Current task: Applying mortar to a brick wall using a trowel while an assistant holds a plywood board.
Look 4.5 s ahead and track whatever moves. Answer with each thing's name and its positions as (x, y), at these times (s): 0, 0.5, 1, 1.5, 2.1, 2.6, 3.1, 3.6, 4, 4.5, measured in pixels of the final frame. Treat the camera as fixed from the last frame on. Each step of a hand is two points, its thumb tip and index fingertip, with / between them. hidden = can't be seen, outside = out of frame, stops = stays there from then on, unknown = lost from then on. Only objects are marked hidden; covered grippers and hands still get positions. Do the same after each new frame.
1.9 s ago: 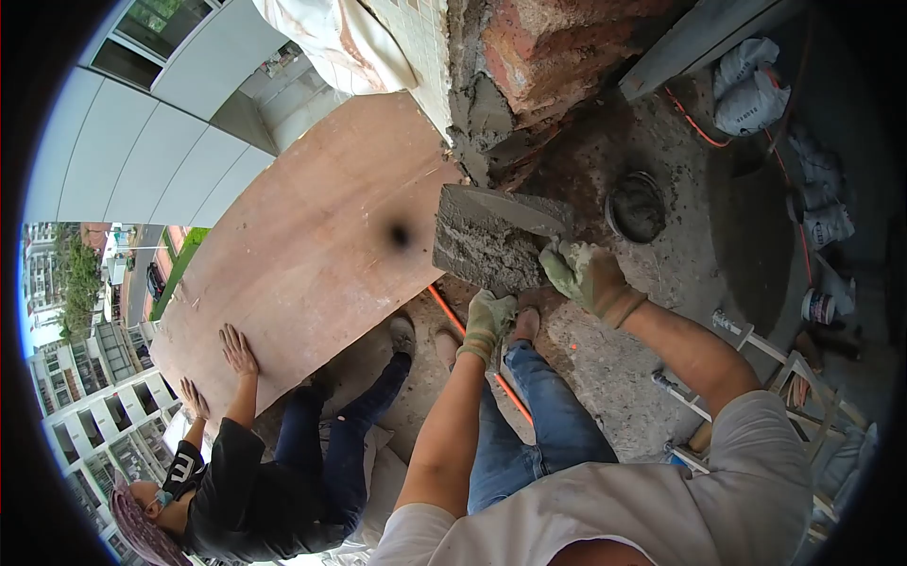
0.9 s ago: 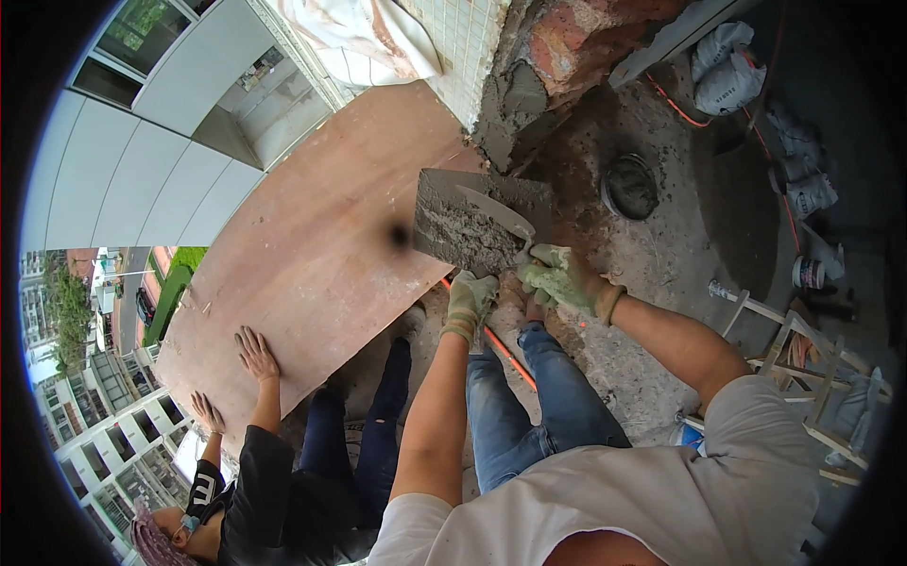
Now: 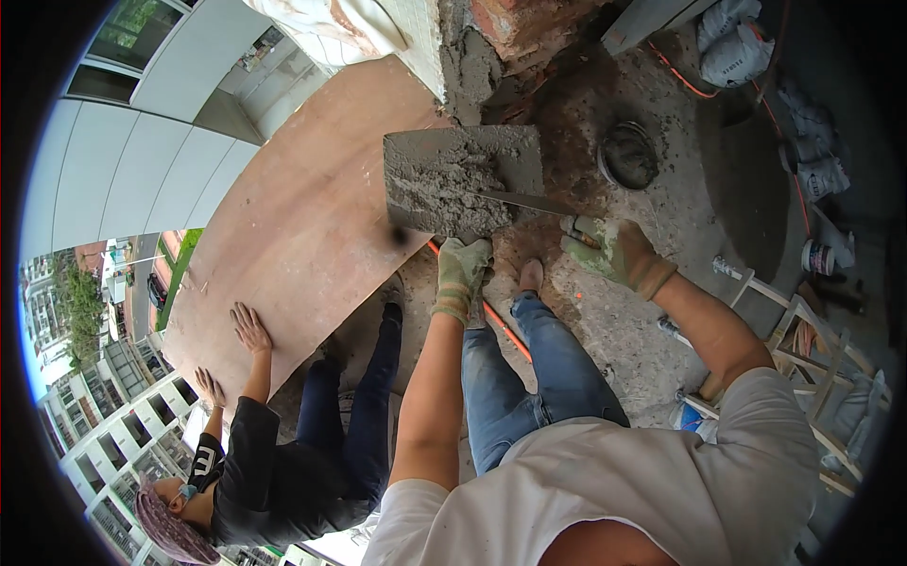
rectangular mortar hawk board: (463, 180) (494, 203) (502, 252) (483, 269) (492, 204) (439, 238) (427, 213) (436, 162) (458, 174) (450, 157)
steel trowel with wooden handle: (536, 202) (518, 197) (541, 204) (492, 125) (536, 167) (489, 128) (500, 95) (457, 198) (491, 196) (493, 175)
left hand: (488, 244)/(487, 246) (503, 268)/(499, 269) (495, 296)/(488, 304) (500, 311)/(502, 311) (503, 258)/(502, 262) (445, 295)/(443, 298) (438, 273)/(436, 277) (454, 235)/(454, 237) (442, 262)/(441, 261) (426, 239)/(428, 239)
right hand: (570, 248)/(568, 225) (555, 252)/(557, 244) (572, 187)/(570, 160) (513, 136)/(504, 133) (558, 186)/(560, 178) (506, 172)/(524, 167) (503, 167)/(522, 157) (490, 243)/(507, 227) (535, 247)/(557, 235) (552, 220)/(568, 201)

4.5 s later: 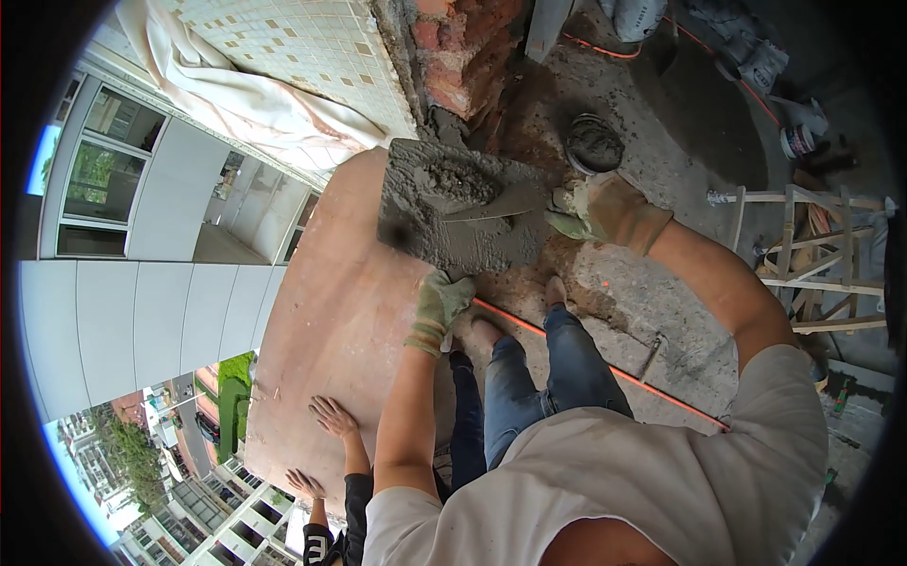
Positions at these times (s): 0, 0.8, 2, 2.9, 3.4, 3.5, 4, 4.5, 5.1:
rectangular mortar hawk board: (463, 207) (459, 261) (464, 225) (463, 223) (494, 224) (496, 217) (495, 246) (474, 277) (493, 228)
steel trowel with wooden handle: (503, 207) (468, 107) (482, 109) (482, 189) (487, 227) (481, 255) (529, 219) (472, 144) (527, 127)
left hand: (469, 275)/(471, 276) (478, 310)/(482, 313) (488, 279)/(488, 283) (481, 283)/(482, 284) (506, 289)/(505, 286) (511, 278)/(506, 274) (481, 303)/(476, 306) (504, 313)/(503, 316) (526, 269)/(525, 274)
right hand: (558, 222)/(563, 204) (488, 145)/(484, 149) (509, 159)/(520, 158) (521, 226)/(533, 220) (524, 261)/(534, 254) (512, 272)/(523, 268) (566, 231)/(564, 210) (511, 147)/(506, 144) (565, 146)/(565, 139)

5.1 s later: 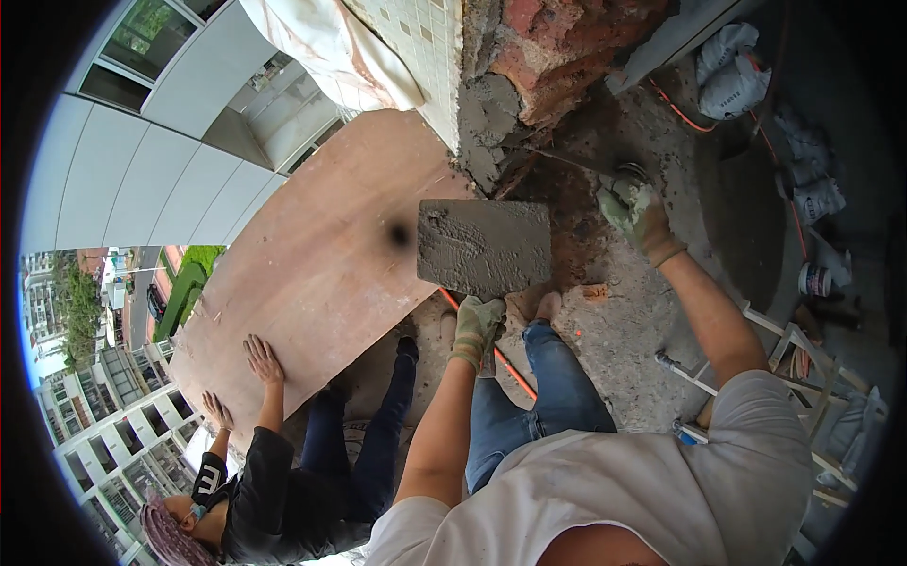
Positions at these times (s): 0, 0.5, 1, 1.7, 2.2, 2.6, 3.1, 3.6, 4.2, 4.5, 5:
rectangular mortar hawk board: (485, 246) (465, 252) (469, 243) (514, 255) (574, 253) (575, 253) (588, 236) (573, 261) (615, 218) (655, 223) (602, 296)
steel trowel with wooden handle: (567, 160) (508, 160) (511, 131) (550, 243) (637, 210) (615, 217) (605, 227) (613, 220) (643, 206) (685, 239) (633, 271)
left hand: (502, 302)/(499, 306) (477, 309)/(474, 308) (481, 304)/(477, 303) (530, 303)/(525, 306) (574, 284)/(570, 284) (565, 271)/(556, 273) (571, 254)/(566, 254) (559, 276)/(552, 277) (598, 242)/(591, 243) (636, 258)/(636, 260) (570, 355)/(569, 355)
right hand: (598, 197)/(600, 190) (519, 203)/(526, 217) (529, 184)/(552, 192) (576, 295)/(579, 293) (649, 231)/(654, 234) (619, 234)/(622, 236) (615, 254)/(616, 251) (625, 238)/(625, 239) (646, 253)/(650, 244) (667, 275)/(672, 277) (658, 340)/(668, 332)

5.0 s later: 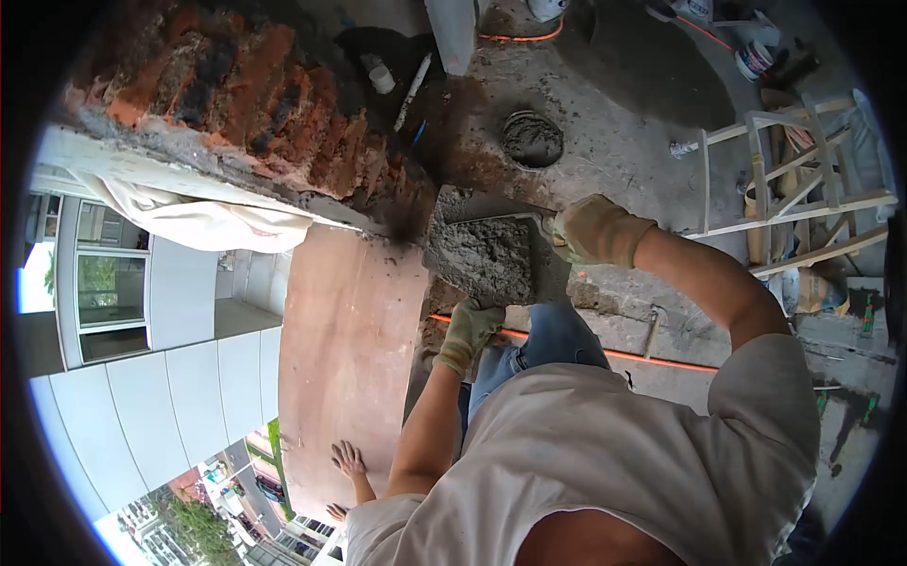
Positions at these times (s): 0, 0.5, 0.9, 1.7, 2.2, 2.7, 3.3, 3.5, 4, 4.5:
rectangular mortar hawk board: (496, 248) (433, 278) (388, 285) (343, 317) (357, 316) (381, 259) (397, 274) (385, 269) (393, 302) (381, 249)
steel trowel with wooden handle: (499, 214) (477, 250) (479, 285) (363, 305) (340, 173) (366, 240) (368, 267) (372, 262) (316, 161) (311, 152)
left hand: (507, 306)/(504, 307) (485, 323)/(479, 326) (447, 327)/(446, 331) (385, 347)/(387, 353) (392, 355)/(394, 355) (409, 310)/(410, 309) (422, 338)/(428, 335) (408, 335)/(414, 333) (422, 355)/(425, 351) (410, 302)/(416, 294)
right hand: (565, 244)/(573, 230) (540, 280)/(543, 261) (536, 275)/(536, 256) (379, 295)/(369, 281) (370, 206)/(368, 211) (404, 264)/(416, 249) (406, 297)/(420, 278) (424, 280)/(424, 260) (350, 206)/(348, 204) (350, 186)/(356, 168)

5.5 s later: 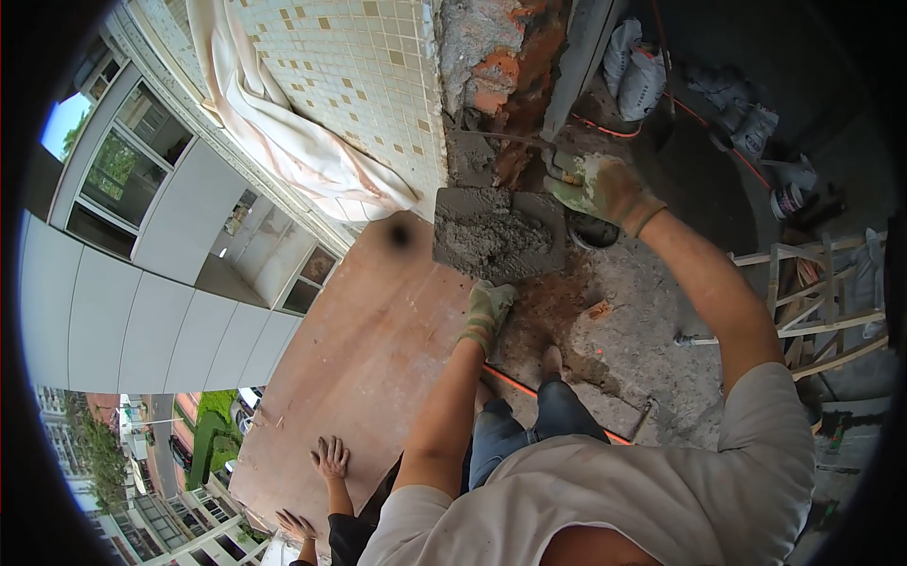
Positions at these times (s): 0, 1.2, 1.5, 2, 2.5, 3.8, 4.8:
rectangular mortar hawk board: (499, 235) (503, 259) (491, 248) (496, 254) (489, 262) (478, 255) (465, 263)
steel trowel with wooden handle: (507, 137) (548, 247) (548, 275) (533, 197) (548, 251) (491, 146) (491, 138)
left hand: (511, 290)/(515, 290) (546, 299)/(546, 303) (532, 301)/(529, 300) (530, 305)/(529, 306) (536, 312)/(538, 319) (491, 311)/(493, 314) (480, 317)/(481, 318)
right hand: (554, 182)/(561, 164) (566, 288)/(579, 288) (595, 282)/(592, 266) (576, 255)/(571, 237) (593, 270)/(587, 255) (534, 160)/(540, 174) (539, 178)/(534, 178)

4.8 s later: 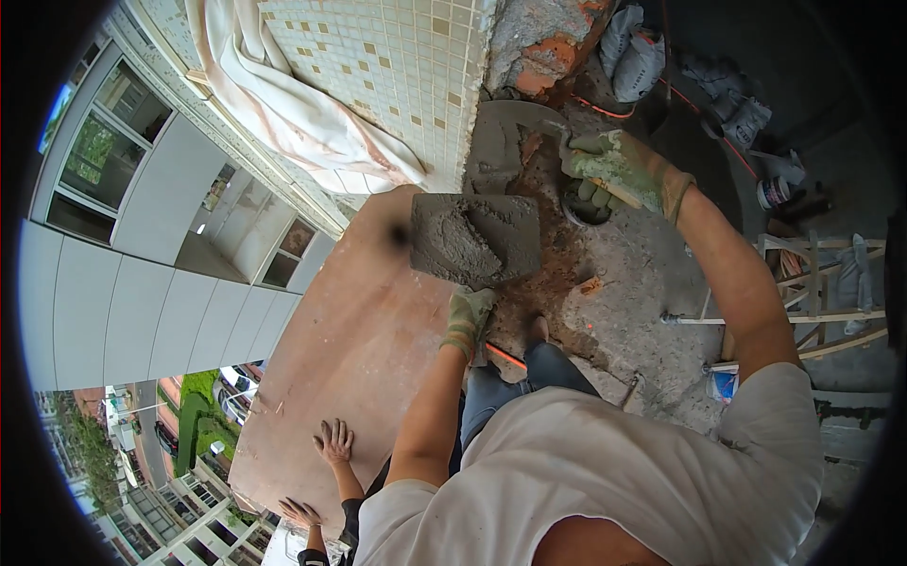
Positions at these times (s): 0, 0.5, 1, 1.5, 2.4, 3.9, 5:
rectangular mortar hawk board: (475, 238) (458, 260) (470, 232) (513, 245) (528, 271) (517, 249) (500, 238)
steel trowel with wooden handle: (524, 116) (499, 174) (519, 216) (514, 248) (554, 242) (557, 236) (523, 160)
left hand: (490, 293)/(491, 294) (479, 312)/(478, 312) (490, 289)/(485, 288) (538, 298)/(537, 294) (543, 329)/(543, 327) (546, 293)/(543, 292) (532, 277)/(529, 278)
right hand: (573, 162)/(564, 160) (529, 208)/(542, 214) (570, 273)/(568, 257) (566, 280)/(564, 273) (592, 261)/(587, 244) (595, 252)/(595, 242) (565, 142)/(568, 140)

